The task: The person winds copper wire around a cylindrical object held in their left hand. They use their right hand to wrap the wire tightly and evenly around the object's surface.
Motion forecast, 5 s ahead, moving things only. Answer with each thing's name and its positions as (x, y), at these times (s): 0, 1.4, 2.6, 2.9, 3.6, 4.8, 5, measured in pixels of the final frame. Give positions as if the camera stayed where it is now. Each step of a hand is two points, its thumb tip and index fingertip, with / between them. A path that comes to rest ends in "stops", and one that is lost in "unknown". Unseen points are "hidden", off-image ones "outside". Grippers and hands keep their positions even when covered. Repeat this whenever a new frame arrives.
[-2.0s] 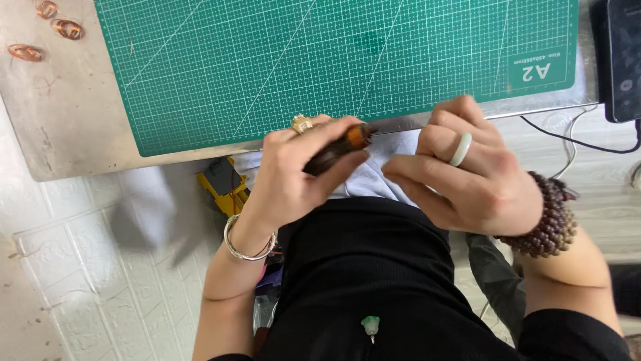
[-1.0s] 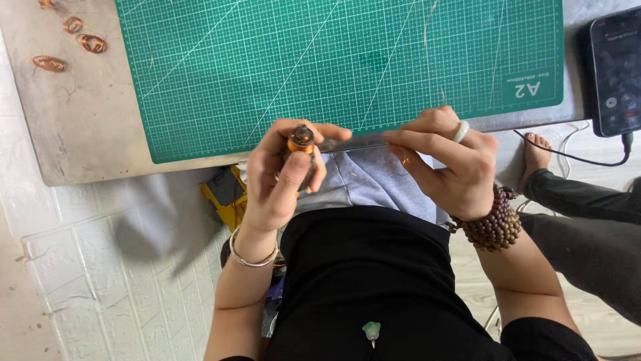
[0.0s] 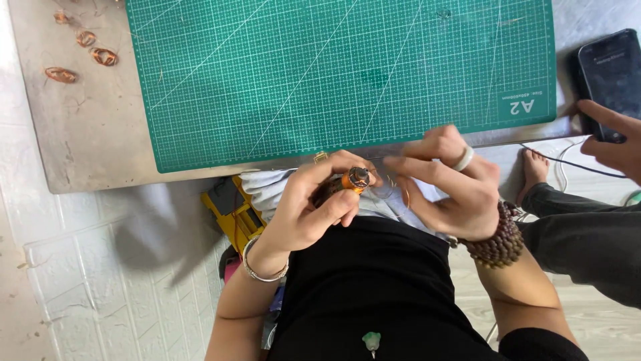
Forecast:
cylindrical motor rotor with copper windings: (344, 189) (337, 197) (337, 205) (339, 208) (341, 206) (338, 211) (350, 216)
thin copper wire strand: (394, 183) (386, 182) (388, 216) (386, 221) (397, 205) (402, 198) (398, 194)
left hand: (355, 193)/(369, 180) (344, 192)/(365, 181) (340, 197)/(369, 186) (339, 199)/(371, 192) (354, 208)/(378, 192) (354, 217)/(373, 202) (366, 222)/(382, 208)
right hand: (397, 170)/(391, 166) (389, 152)/(388, 152) (395, 227)/(387, 232) (373, 215)/(389, 224) (398, 202)/(406, 197) (400, 188)/(400, 187) (397, 192)/(400, 188)

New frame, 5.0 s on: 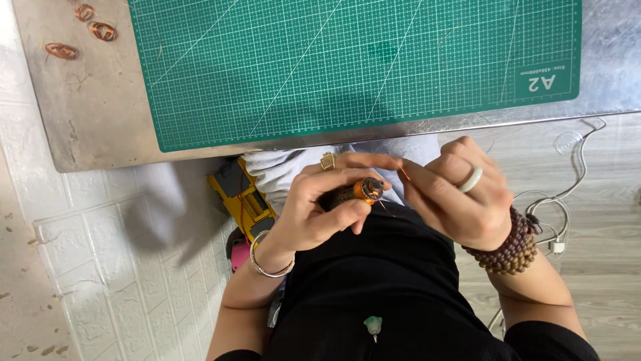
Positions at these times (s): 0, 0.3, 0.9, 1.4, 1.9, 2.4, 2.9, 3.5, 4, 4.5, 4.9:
cylindrical motor rotor with copper windings: (352, 196) (351, 189) (345, 209) (336, 209) (338, 198) (330, 194) (332, 193) (333, 182) (322, 162) (348, 165) (351, 190)
thin copper wire strand: (404, 174) (398, 181) (378, 217) (368, 204) (381, 182) (390, 187) (372, 204) (364, 176) (365, 178) (364, 177) (364, 172)
left hand: (368, 202)/(385, 188) (364, 192)/(388, 182) (339, 213)/(372, 207) (323, 208)/(360, 210) (330, 190)/(361, 193) (330, 180)/(359, 183) (330, 182)/(360, 182) (338, 172)/(361, 162) (342, 166)/(345, 142) (368, 176)/(362, 135) (381, 195)/(362, 169)
right hand: (403, 172)/(406, 168) (394, 176)/(405, 158) (381, 197)/(372, 198) (382, 185)/(372, 173) (397, 172)/(397, 174) (400, 170)/(400, 169) (387, 185)/(376, 163) (369, 187)/(371, 189) (376, 190)/(375, 192) (381, 186)/(369, 171) (372, 172)/(366, 152)

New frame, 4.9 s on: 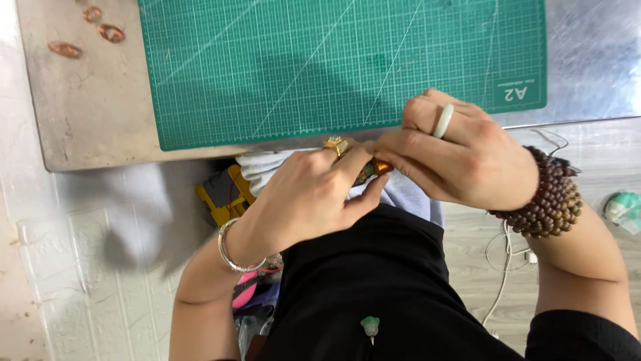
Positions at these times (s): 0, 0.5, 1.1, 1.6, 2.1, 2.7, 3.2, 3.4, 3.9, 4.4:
cylindrical motor rotor with copper windings: (358, 174) (344, 154) (310, 128) (305, 135) (299, 133) (290, 131) (315, 141) (335, 149) (338, 143) (355, 160)
thin copper wire strand: (374, 153) (396, 180) (392, 130) (391, 132) (413, 140) (418, 139) (412, 149) (408, 149) (364, 137) (373, 124)
left hand: (386, 178)/(367, 156) (369, 161)/(371, 128) (316, 117)/(332, 108) (307, 120)/(326, 111) (295, 116)/(316, 109) (283, 111)/(303, 109) (322, 137)/(330, 125) (346, 144)/(351, 140) (358, 141)/(355, 124) (385, 168)/(375, 133)
right hand: (381, 153)/(375, 135) (419, 190)/(408, 180) (417, 133)/(418, 114) (411, 137)/(414, 129) (424, 130)/(427, 127) (432, 131)/(438, 137) (422, 139)/(422, 134) (416, 136)/(408, 138) (363, 158)/(367, 126) (377, 129)/(372, 132)

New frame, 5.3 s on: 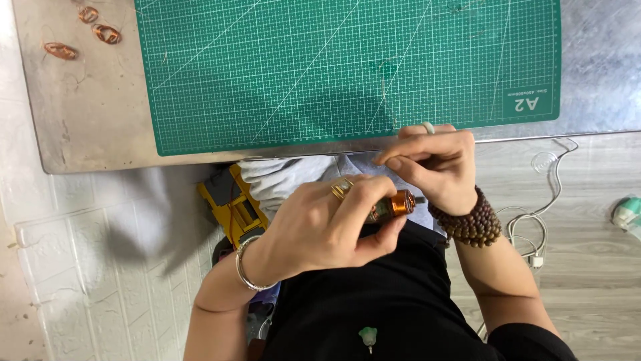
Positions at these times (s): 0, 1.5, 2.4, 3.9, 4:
cylindrical motor rotor with copper windings: (381, 210) (375, 220) (334, 147) (362, 204) (363, 206)
thin copper wire strand: (379, 161) (376, 151) (367, 169) (374, 170) (375, 172)
left hand: (398, 214)/(386, 189) (397, 227)/(385, 205) (357, 149)/(352, 127) (388, 203)/(373, 176) (389, 208)/(364, 183)
right hand: (384, 157)/(379, 160) (387, 154)/(382, 153) (381, 174)/(372, 172) (384, 166)/(376, 161) (381, 170)/(376, 166)

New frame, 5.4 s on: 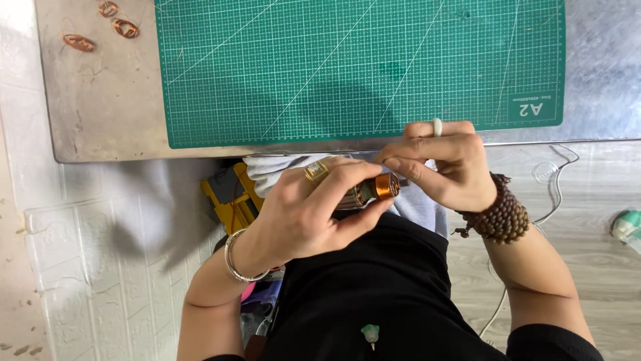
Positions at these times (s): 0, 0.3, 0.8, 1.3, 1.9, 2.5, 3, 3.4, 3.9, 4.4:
cylindrical motor rotor with copper windings: (363, 194) (365, 198) (334, 156) (347, 152) (367, 175) (370, 194) (382, 204) (373, 199) (349, 154) (358, 139)
thin copper wire strand: (379, 162) (379, 164) (379, 151) (375, 161) (378, 179) (387, 173) (389, 173) (389, 175) (389, 155) (384, 151)
left hand: (391, 195)/(377, 167) (395, 207)/(384, 173) (343, 156)/(349, 143) (369, 158)/(364, 134) (377, 192)/(378, 145) (393, 200)/(377, 174) (403, 204)/(395, 179) (400, 203)/(383, 176) (371, 159)/(374, 140) (370, 142)/(383, 120)
right hand: (389, 159)/(376, 157) (391, 160)/(378, 159) (390, 158)/(392, 148) (390, 168)/(381, 168) (397, 181)/(386, 171) (399, 175)/(393, 168) (400, 177)/(391, 171) (411, 178)/(394, 174) (400, 164)/(398, 161) (402, 159)/(387, 151)

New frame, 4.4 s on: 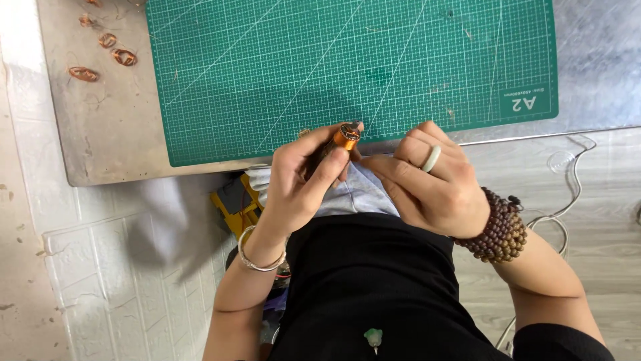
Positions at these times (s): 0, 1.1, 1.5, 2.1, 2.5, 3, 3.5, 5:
cylindrical motor rotor with copper windings: (335, 150) (352, 191) (358, 206) (331, 175) (332, 161) (348, 192) (369, 218) (330, 177)
thin copper wire strand: (360, 160) (362, 165) (367, 175) (369, 173) (369, 162) (377, 168) (375, 173) (371, 178)
left hand: (345, 153)/(360, 129) (375, 197)/(371, 165) (379, 207)/(359, 192) (356, 178)/(357, 159) (344, 159)/(355, 151) (371, 199)/(363, 170) (393, 222)/(369, 202) (333, 153)/(344, 154)
right hand: (377, 167)/(363, 160) (362, 159)/(369, 155) (374, 174)/(370, 172) (375, 172)/(366, 176) (384, 165)/(375, 166) (386, 172)/(377, 167) (380, 166)/(380, 167) (385, 189)/(390, 189)

